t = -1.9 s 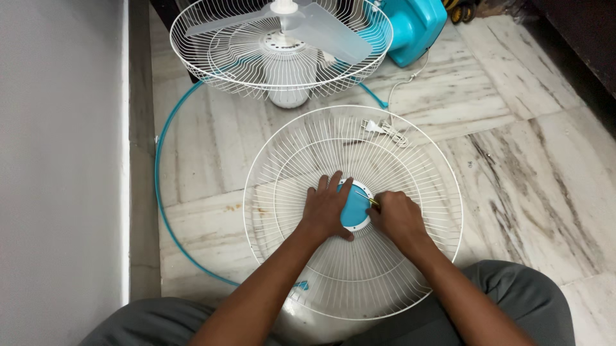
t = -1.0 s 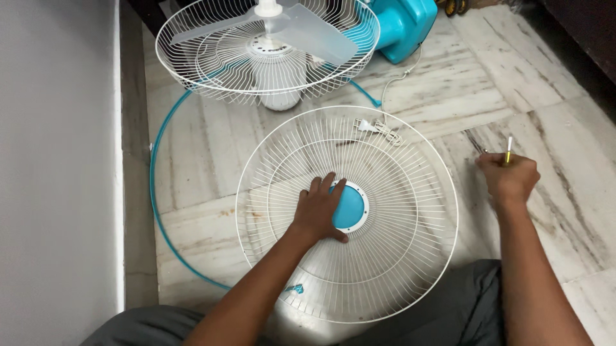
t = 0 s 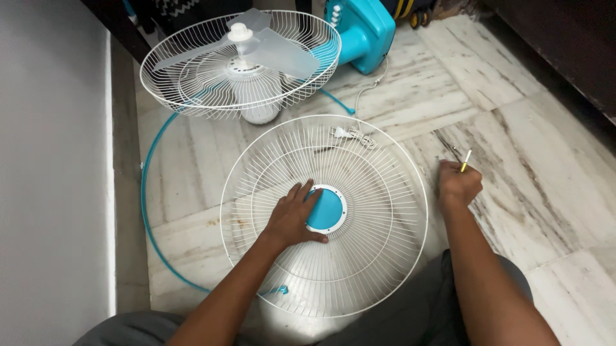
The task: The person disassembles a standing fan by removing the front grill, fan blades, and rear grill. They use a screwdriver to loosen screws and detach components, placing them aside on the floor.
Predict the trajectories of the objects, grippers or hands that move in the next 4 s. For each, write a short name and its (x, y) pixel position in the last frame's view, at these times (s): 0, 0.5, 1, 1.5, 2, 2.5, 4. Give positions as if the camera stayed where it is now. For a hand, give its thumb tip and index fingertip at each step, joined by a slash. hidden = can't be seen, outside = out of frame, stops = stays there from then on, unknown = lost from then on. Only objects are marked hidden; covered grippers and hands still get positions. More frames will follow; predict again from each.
white wire front grill: (324, 214) (323, 213) (312, 205) (311, 202) (310, 203) (313, 211) (459, 144)
round blue grill cap: (325, 210) (325, 210) (325, 210) (324, 218) (371, 194) (432, 161) outside
yellow-handled screwdriver: (465, 164) (433, 174) (427, 176) (422, 178) (416, 179) (488, 168) outside
left hand: (324, 247)/(319, 189) (339, 246)/(329, 224) (332, 231)/(322, 218) (331, 226)/(320, 215) (330, 227)/(318, 215) (332, 237)/(321, 224) (469, 176)/(468, 165)
right hand: (445, 161)/(451, 166) (423, 165)/(409, 190) (403, 183)/(391, 186) (347, 217)/(349, 217) (395, 190)/(400, 187) (458, 171)/(460, 171) outside

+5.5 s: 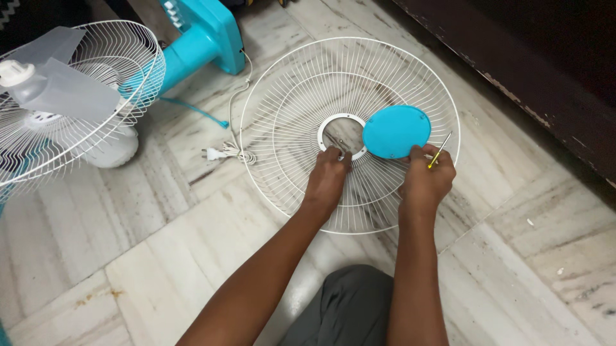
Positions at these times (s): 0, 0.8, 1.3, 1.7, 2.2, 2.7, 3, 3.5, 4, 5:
round blue grill cap: (397, 132) (396, 132) (367, 135) (349, 147) (338, 147) (340, 154) stops
yellow-handled screwdriver: (436, 156) (435, 157) (398, 156) (381, 163) (364, 161) (223, 204) (134, 196) (152, 184) (169, 231) (268, 247)
blue table fan with rear grill: (72, 117) (72, 117) (72, 117) (72, 117) (72, 117) (72, 117) (84, 123) (93, 133) (102, 201) (138, 270)
translucent three-blade fan rotor: (29, 88) (29, 88) (29, 88) (29, 88) (29, 88) (29, 88) (29, 88) (65, 114) (80, 182) (122, 262)
white blade locking knob: (13, 72) (13, 72) (13, 72) (13, 72) (13, 72) (13, 72) (13, 72) (36, 107) (19, 190) (33, 299)
left hand: (345, 169)/(349, 158) (342, 172)/(350, 156) (273, 193)/(290, 172) (187, 225)/(179, 204) (26, 302)/(37, 281) outside outside outside outside outside/(31, 274)
right hand: (415, 148)/(420, 148) (414, 150)/(419, 150) (380, 157)/(388, 157) (358, 164)/(363, 170) (347, 162)/(361, 170) (184, 202)/(206, 205) (82, 158)/(121, 161) (133, 192)/(134, 202) (154, 253)/(148, 245) (233, 255)/(250, 241)

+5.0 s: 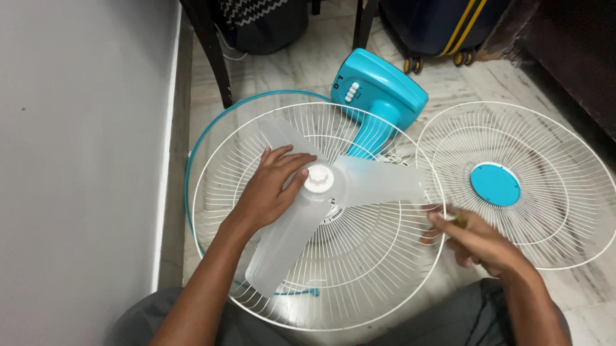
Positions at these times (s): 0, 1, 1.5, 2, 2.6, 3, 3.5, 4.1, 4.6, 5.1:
yellow-handled screwdriver: (456, 220) (350, 186) (353, 184) (349, 186) (350, 185) (347, 187) (350, 189) (351, 189) (363, 231) (340, 230)
left hand: (307, 173)/(314, 162) (325, 215)/(324, 161) (331, 217)/(325, 155) (329, 220)/(325, 156) (328, 221)/(325, 156) (327, 222)/(323, 154) (329, 222)/(323, 152) (332, 224)/(325, 160) (326, 190)/(311, 172) (323, 188)/(311, 174)
right hand: (430, 213)/(429, 212) (316, 196)/(325, 171) (320, 199)/(331, 174) (319, 195)/(324, 171) (321, 197)/(321, 174) (319, 198)/(317, 176) (319, 199)/(322, 174) (318, 197)/(329, 173) (365, 245)/(356, 234) (362, 227)/(365, 214)

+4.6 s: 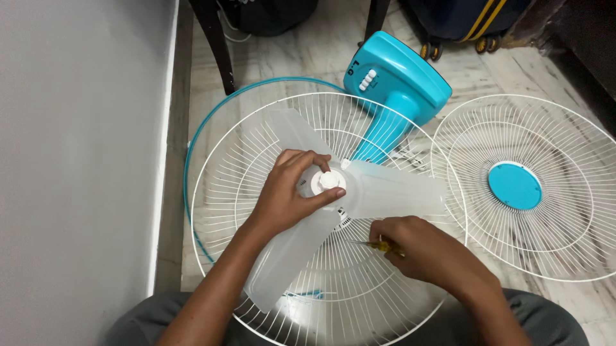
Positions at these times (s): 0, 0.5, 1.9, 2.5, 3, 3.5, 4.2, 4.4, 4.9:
yellow-handled screwdriver: (384, 246) (361, 246) stops
left hand: (344, 197)/(327, 176) (339, 195)/(326, 178) (341, 190)/(324, 178) (335, 196)/(333, 172) (339, 192)/(320, 172) (329, 195)/(323, 172) (337, 193)/(319, 173) (333, 195)/(319, 173) (323, 195)/(329, 174)
right hand: (383, 257)/(373, 245) (381, 237)/(384, 223) (349, 223)/(343, 177) (353, 217)/(345, 175) stops

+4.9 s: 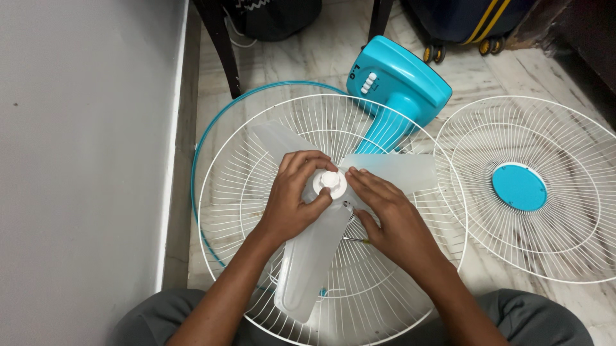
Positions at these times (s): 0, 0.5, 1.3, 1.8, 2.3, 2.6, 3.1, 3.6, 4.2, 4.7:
left hand: (326, 193)/(332, 172) (340, 195)/(321, 171) (324, 194)/(333, 171) (340, 189)/(321, 171) (325, 192)/(331, 170) (325, 194)/(334, 166) (332, 192)/(325, 169) (319, 188)/(338, 171) (336, 190)/(322, 172) (320, 190)/(333, 171)

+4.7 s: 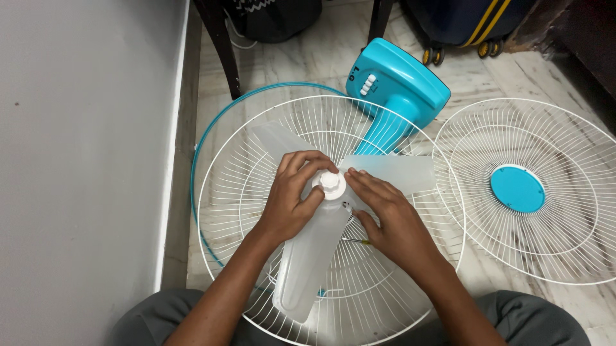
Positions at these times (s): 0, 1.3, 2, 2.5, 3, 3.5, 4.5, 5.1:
left hand: (320, 191)/(333, 173) (325, 200)/(332, 173) (327, 199)/(328, 157) (327, 199)/(327, 155) (328, 200)/(330, 155) (329, 202)/(325, 152) stops
right hand: (353, 216)/(345, 174) (353, 217)/(342, 176) (354, 216)/(344, 175) (354, 215)/(343, 191) (355, 215)/(344, 177) (354, 216)/(345, 195) (353, 215)/(343, 196) (356, 216)/(344, 177)

